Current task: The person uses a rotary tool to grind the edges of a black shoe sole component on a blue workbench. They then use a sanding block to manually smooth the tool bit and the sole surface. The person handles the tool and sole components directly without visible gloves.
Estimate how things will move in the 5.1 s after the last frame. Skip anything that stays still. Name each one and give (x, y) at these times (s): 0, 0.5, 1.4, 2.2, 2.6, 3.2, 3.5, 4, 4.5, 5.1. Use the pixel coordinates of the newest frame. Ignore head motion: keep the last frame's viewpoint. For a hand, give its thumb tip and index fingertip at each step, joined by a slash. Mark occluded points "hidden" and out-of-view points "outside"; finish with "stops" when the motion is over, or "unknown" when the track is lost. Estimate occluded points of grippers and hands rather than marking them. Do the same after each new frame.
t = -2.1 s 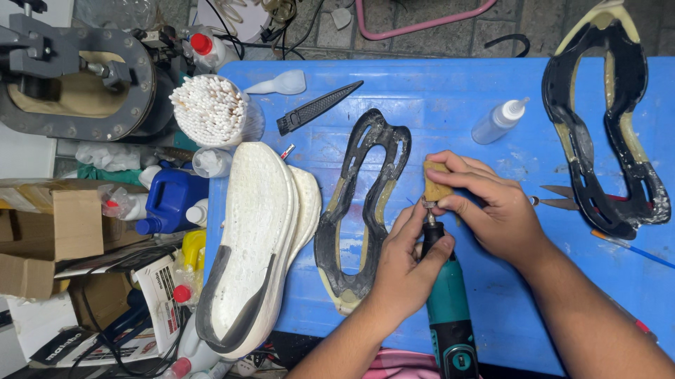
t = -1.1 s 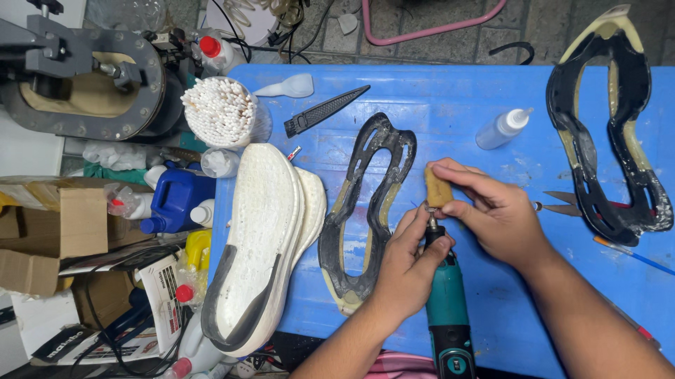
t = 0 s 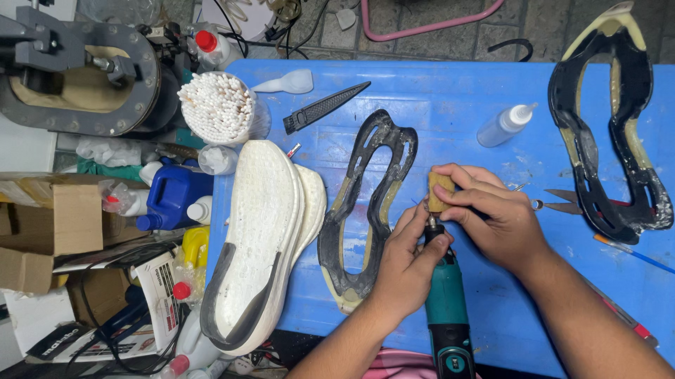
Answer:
tan sanding block: (440, 192) (437, 190) (437, 189) (436, 185) (445, 181) (437, 202) (435, 188) (449, 184) (449, 180) (437, 190)
left hand: (445, 239)/(442, 202) (439, 235)/(441, 203) (436, 237)/(444, 207) (438, 238)/(447, 209) (438, 238)/(447, 211) (433, 238)/(446, 211) (434, 237)/(446, 213) (441, 237)/(430, 195) (438, 238)/(425, 199) (440, 237)/(428, 201)
right hand: (445, 215)/(440, 187) (442, 211)/(437, 184) (441, 216)/(438, 185) (443, 212)/(439, 178) (446, 211)/(443, 182) (446, 224)/(438, 200) (441, 211)/(438, 187) (459, 206)/(454, 168) (456, 205)/(451, 170) (442, 219)/(437, 187)

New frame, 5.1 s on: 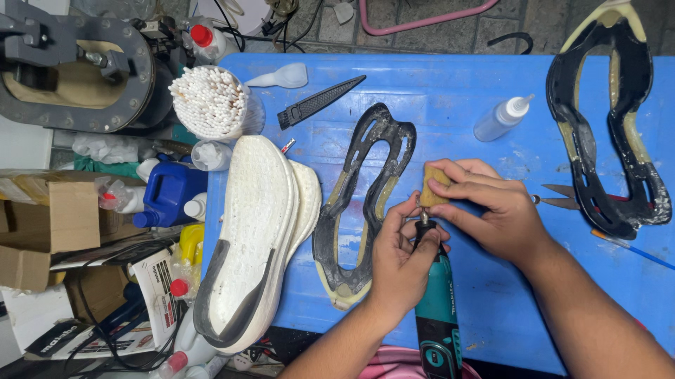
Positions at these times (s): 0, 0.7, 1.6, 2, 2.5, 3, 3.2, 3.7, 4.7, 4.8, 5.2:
tan sanding block: (433, 186) (433, 205) (440, 177) (444, 171) (445, 172) (445, 171) (441, 185) (441, 184) (447, 175) (448, 175) (445, 185)
right hand: (439, 215)/(434, 183) (441, 229)/(434, 200) (446, 192)/(436, 152) (450, 187)/(442, 148) (449, 187)/(443, 148) (450, 185)/(445, 146) (447, 202)/(436, 162) (448, 200)/(437, 162) (452, 191)/(444, 153) (454, 189)/(448, 151) (453, 198)/(438, 162)

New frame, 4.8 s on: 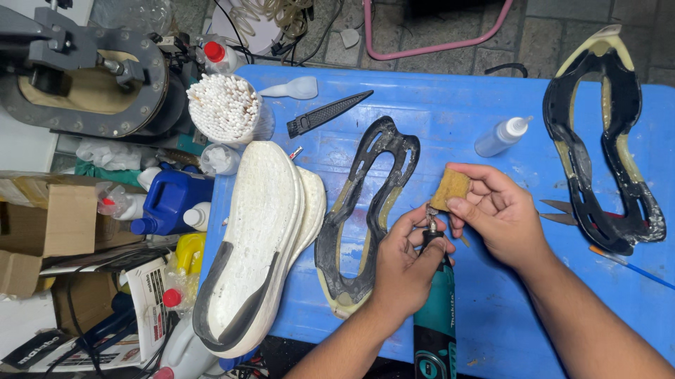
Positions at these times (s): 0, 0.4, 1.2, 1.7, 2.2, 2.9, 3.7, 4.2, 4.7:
tan sanding block: (449, 189) (446, 199) (442, 202) (442, 208) (448, 200) (449, 193) (456, 188) (456, 186) (450, 191)
right hand: (455, 203)/(449, 167) (454, 212)/(440, 177) (449, 215)/(437, 180) (449, 220)/(435, 187) (452, 213)/(445, 177) (453, 207)/(444, 171) (462, 201)/(456, 166) (458, 198)/(455, 163) (455, 201)/(450, 169)

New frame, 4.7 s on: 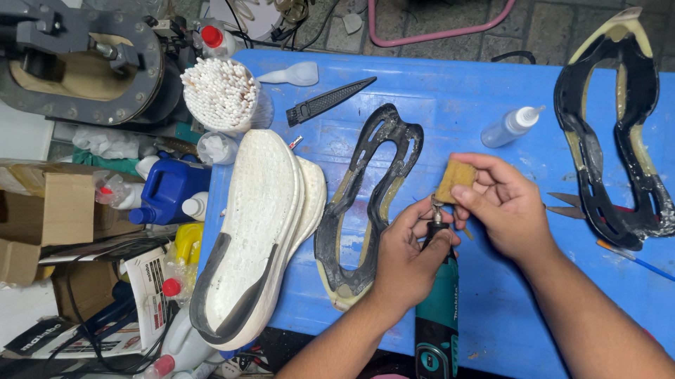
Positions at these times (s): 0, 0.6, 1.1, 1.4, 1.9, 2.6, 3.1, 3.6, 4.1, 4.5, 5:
tan sanding block: (455, 181) (455, 178) (455, 181) (455, 191) (483, 198) (467, 221) (464, 218) stops
left hand: (449, 232)/(447, 197) (449, 232)/(450, 200) (450, 231)/(440, 193) (447, 230)/(438, 192) (439, 220)/(438, 196) (421, 222)/(453, 199) (428, 224)/(436, 207) (433, 215)/(432, 198) (421, 219)/(432, 203) (428, 218)/(426, 205) (421, 219)/(434, 205)
right hand: (460, 191)/(454, 158) (461, 190)/(456, 155) (459, 193)/(456, 156) (461, 199)/(451, 169) (460, 216)/(472, 183) (440, 258)/(447, 216) (437, 257)/(451, 214) (436, 257)/(451, 212) (431, 256)/(450, 211) stops

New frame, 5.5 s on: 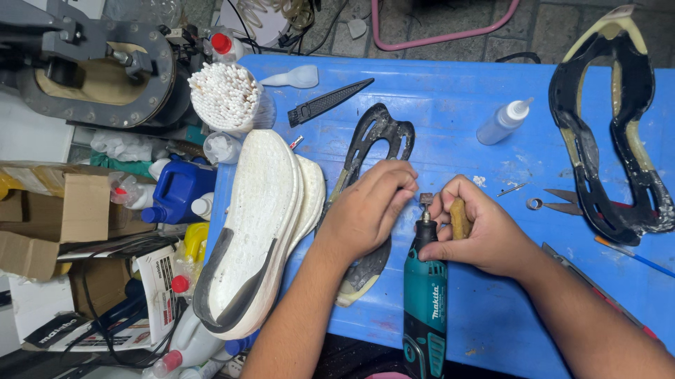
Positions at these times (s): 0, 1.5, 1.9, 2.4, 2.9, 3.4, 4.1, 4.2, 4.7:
teal Makita rotary tool: (425, 292) (431, 279) (433, 281) (431, 285) (431, 288) (439, 293) stops
tan sanding block: (459, 218) (467, 218) (469, 220) (466, 224) (469, 215) (475, 192) (458, 184) (455, 186) (462, 197)
left hand: (413, 196)/(408, 187) (415, 211)/(408, 199) (416, 210)/(419, 199) (416, 207)/(426, 190) (420, 206)/(424, 182) (437, 210)/(449, 200) (461, 242)/(444, 187) (460, 242)/(444, 188) (457, 240)/(452, 194)
right hand: (427, 256)/(447, 213) (434, 248)/(450, 214) (438, 247)/(457, 215) (435, 252)/(454, 219) (440, 235)/(459, 207) (489, 179)/(479, 173) (461, 176)/(458, 162) (456, 176)/(450, 166) (470, 182)/(458, 173)

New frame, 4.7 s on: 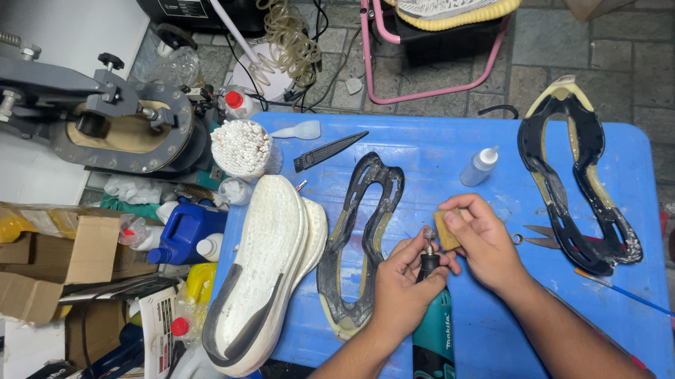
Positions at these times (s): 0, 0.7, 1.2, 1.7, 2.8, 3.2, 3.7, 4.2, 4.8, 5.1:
tan sanding block: (447, 231) (451, 228) (445, 248) (444, 237) (443, 233) (446, 226) (445, 230) (447, 231) (447, 247) (452, 219)
left hand: (446, 270)/(439, 228) (445, 272)/(438, 228) (444, 272)/(439, 230) (442, 270)/(430, 228) (442, 267)/(441, 234) (446, 268)/(443, 234) (447, 270)/(447, 238) (443, 270)/(445, 243) (442, 269)/(443, 239) (444, 270)/(447, 235)
right hand: (453, 217)/(443, 210) (455, 216)/(445, 210) (440, 235)/(428, 234) (441, 228)/(432, 225) (440, 225)/(431, 221) (445, 216)/(436, 212) (444, 220)/(436, 215) (445, 223)/(437, 218) (441, 238)/(432, 236) (452, 218)/(443, 204)

